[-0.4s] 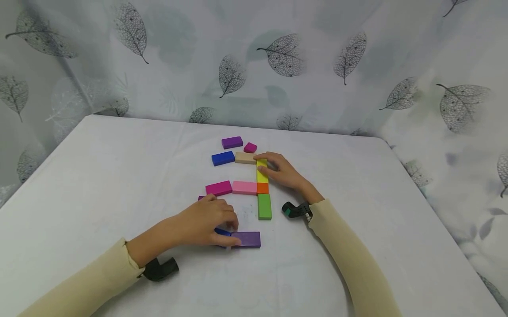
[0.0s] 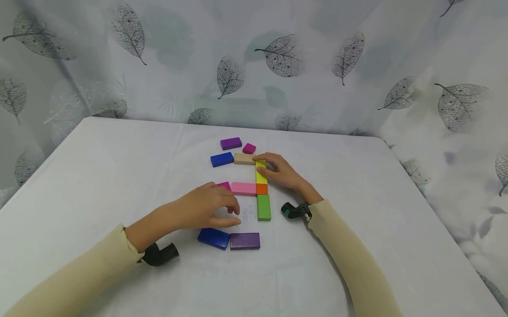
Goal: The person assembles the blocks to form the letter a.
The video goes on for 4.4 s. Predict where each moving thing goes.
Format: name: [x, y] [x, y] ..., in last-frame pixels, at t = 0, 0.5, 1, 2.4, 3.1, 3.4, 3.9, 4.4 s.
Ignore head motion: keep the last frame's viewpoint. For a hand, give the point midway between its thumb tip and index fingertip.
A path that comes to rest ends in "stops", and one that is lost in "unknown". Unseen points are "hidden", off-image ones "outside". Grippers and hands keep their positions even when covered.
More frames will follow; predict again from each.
left hand: [239, 220] [238, 200] [239, 179] [251, 153] [252, 150] [252, 149] stops

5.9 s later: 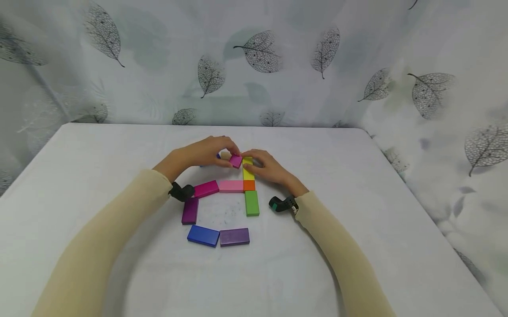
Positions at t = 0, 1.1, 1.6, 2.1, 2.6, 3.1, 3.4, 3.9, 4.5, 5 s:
small magenta square block: [236, 161] [244, 182] [246, 192] [250, 202] [253, 213] [255, 221] stops
left hand: [237, 162] [246, 183] [248, 192] [251, 203] [253, 215] [256, 222] [254, 224] [248, 214] [243, 215] [223, 233]

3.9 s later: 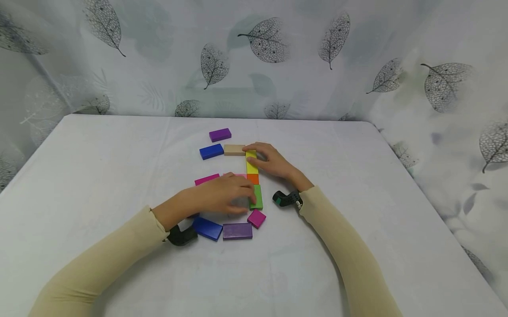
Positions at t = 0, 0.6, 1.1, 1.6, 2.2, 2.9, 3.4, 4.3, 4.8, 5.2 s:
left hand: [252, 210] [247, 211] [226, 228] [216, 233] [230, 234] [229, 236] [249, 220] stops

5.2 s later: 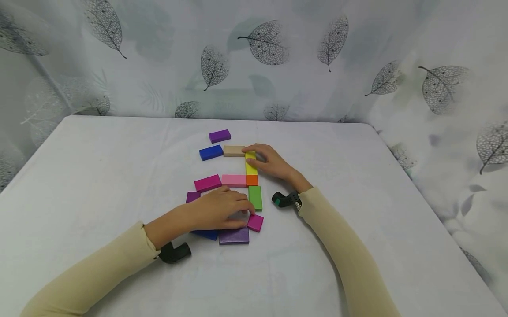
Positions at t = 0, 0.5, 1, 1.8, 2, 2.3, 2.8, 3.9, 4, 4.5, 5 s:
left hand: [251, 221] [240, 235] [241, 235] [241, 223] [237, 211] [234, 196] [227, 179] [219, 154] [218, 151] [215, 141] [214, 140]

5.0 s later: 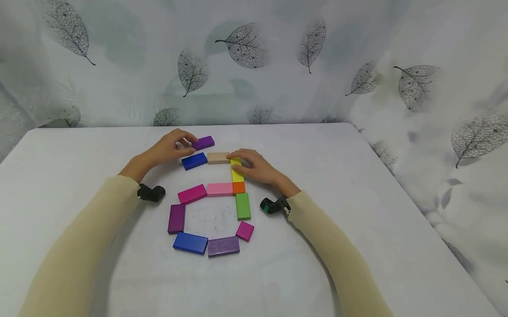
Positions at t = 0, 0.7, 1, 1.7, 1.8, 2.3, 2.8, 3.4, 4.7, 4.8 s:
bright purple rectangular block: [203, 143] [203, 142] [203, 142] [199, 143] [198, 143] [195, 140] [194, 142] [195, 146] [213, 160] [216, 162]
left hand: [196, 147] [201, 145] [201, 146] [197, 146] [197, 146] [194, 143] [192, 145] [194, 148] [212, 161] [214, 163]

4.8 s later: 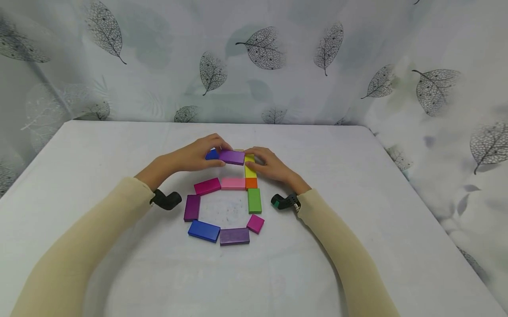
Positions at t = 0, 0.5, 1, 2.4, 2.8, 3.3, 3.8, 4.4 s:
bright purple rectangular block: [232, 158] [242, 167] [250, 173] [273, 216] [276, 227] [276, 234] stops
left hand: [230, 159] [240, 168] [248, 173] [270, 215] [273, 226] [273, 233] [272, 234] [263, 229]

